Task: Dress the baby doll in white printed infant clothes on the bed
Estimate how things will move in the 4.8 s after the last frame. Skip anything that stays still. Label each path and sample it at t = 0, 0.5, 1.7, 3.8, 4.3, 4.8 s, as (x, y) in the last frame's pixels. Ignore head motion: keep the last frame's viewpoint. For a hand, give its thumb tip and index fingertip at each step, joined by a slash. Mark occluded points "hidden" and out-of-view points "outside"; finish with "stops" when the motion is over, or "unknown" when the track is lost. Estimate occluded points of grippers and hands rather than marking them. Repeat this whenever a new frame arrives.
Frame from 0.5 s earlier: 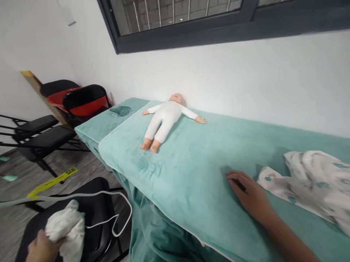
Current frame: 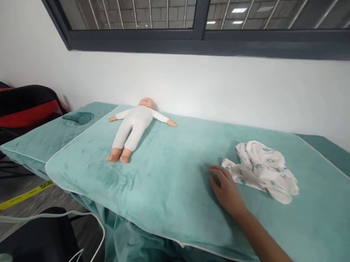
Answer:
white long-sleeved baby shirt with teal print: (257, 165) (257, 165) (274, 165) (189, 170) (175, 169) (175, 172)
white baby pants with teal print: (275, 177) (275, 177) (297, 158) (307, 198) (307, 198) (298, 187)
right hand: (213, 178)/(209, 173) (250, 182)/(256, 172) (304, 158)/(296, 159) (187, 159)/(189, 158) (196, 131)/(190, 134) (248, 185)/(257, 196)

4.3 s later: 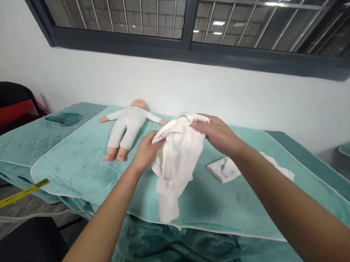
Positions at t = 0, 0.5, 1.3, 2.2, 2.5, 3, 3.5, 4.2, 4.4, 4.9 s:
white long-sleeved baby shirt with teal print: (176, 156) (173, 162) (193, 159) (190, 173) (187, 161) (185, 156) (183, 151) (184, 152) (183, 152) (185, 150)
white baby pants with teal print: (268, 164) (266, 169) (269, 178) stops
left hand: (165, 141)/(165, 140) (162, 137)/(165, 135) (163, 135)/(175, 128) (154, 142)/(154, 139) (174, 153)/(182, 145) (177, 148)/(177, 137) (168, 142)/(170, 133) (177, 141)/(175, 133) (177, 141)/(174, 132) (176, 137)/(173, 128)
right hand: (192, 125)/(187, 129) (231, 171)/(238, 180) (216, 140)/(212, 137) (233, 150)/(228, 150) (196, 164)/(190, 153) (192, 148)/(195, 138) (192, 142)/(191, 131) (188, 141)/(186, 139) (186, 142)/(189, 134) (196, 142)/(194, 128)

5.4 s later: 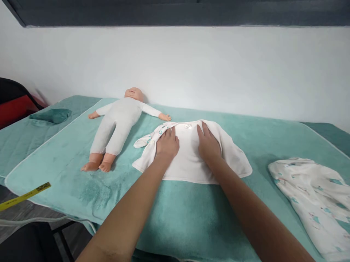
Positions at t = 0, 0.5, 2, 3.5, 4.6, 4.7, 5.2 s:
left hand: (176, 138)/(173, 128) (176, 137)/(173, 129) (175, 138)/(175, 132) (175, 138)/(175, 133) (150, 138)/(160, 130) (143, 142)/(149, 130) (135, 134)/(144, 130)
right hand: (206, 142)/(198, 127) (197, 138)/(199, 130) (247, 135)/(250, 133) (229, 140)/(232, 136) (171, 142)/(173, 134) (169, 143)/(170, 136) (167, 139)/(166, 137)

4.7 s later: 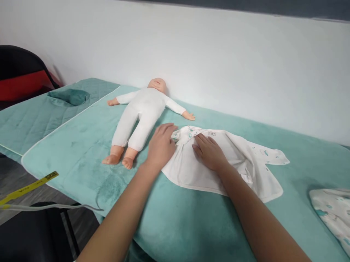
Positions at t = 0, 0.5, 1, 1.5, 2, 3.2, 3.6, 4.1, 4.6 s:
left hand: (169, 141)/(177, 129) (161, 131)/(171, 128) (182, 140)/(186, 139) (164, 132)/(166, 131) (157, 132)/(157, 127) (157, 135)/(161, 127) (153, 136)/(161, 122) (178, 139)/(182, 132) (170, 133)/(168, 131)
right hand: (195, 146)/(194, 137) (192, 141)/(190, 138) (195, 136)/(194, 131) (207, 135)/(210, 136) (200, 133)/(202, 138) (199, 134)/(201, 139) (199, 134)/(197, 136) (198, 135)/(193, 132) (197, 135)/(192, 135)

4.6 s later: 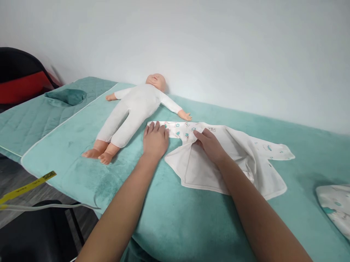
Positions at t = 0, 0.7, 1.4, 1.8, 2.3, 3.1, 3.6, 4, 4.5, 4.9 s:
white long-sleeved baby shirt with teal print: (220, 161) (220, 161) (222, 160) (222, 160) (218, 160) (215, 158) (212, 158) stops
left hand: (167, 130)/(166, 128) (175, 145)/(187, 145) (190, 160)/(193, 151) (183, 155)/(186, 152) (159, 136)/(162, 148) (170, 140)/(170, 144) (167, 138)/(168, 143) (167, 138)/(167, 144) stops
right hand: (194, 131)/(190, 131) (191, 135)/(189, 128) (194, 132)/(197, 138) (193, 133)/(189, 127) (183, 143)/(180, 130) (197, 133)/(199, 125) (207, 137)/(209, 128) (214, 146)/(217, 136) (236, 207)/(234, 181) (256, 197)/(242, 191)

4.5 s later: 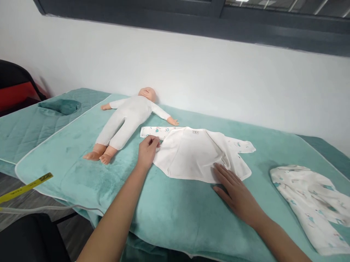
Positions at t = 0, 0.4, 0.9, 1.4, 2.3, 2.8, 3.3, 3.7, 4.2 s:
left hand: (158, 139)/(159, 144) (157, 138)/(157, 143) (155, 138)/(155, 142) (155, 137)/(154, 141) (151, 136)/(151, 139) (150, 136)/(150, 138) (147, 140)/(148, 143) (143, 148)/(145, 150) (145, 148)/(147, 152)
right hand: (215, 189)/(212, 169) (229, 180)/(219, 177) (214, 171)/(207, 164) (183, 170)/(183, 156) (170, 176)/(168, 178) (178, 161)/(175, 159) (177, 159)/(182, 148) (196, 167)/(207, 157) (202, 177)/(206, 165)

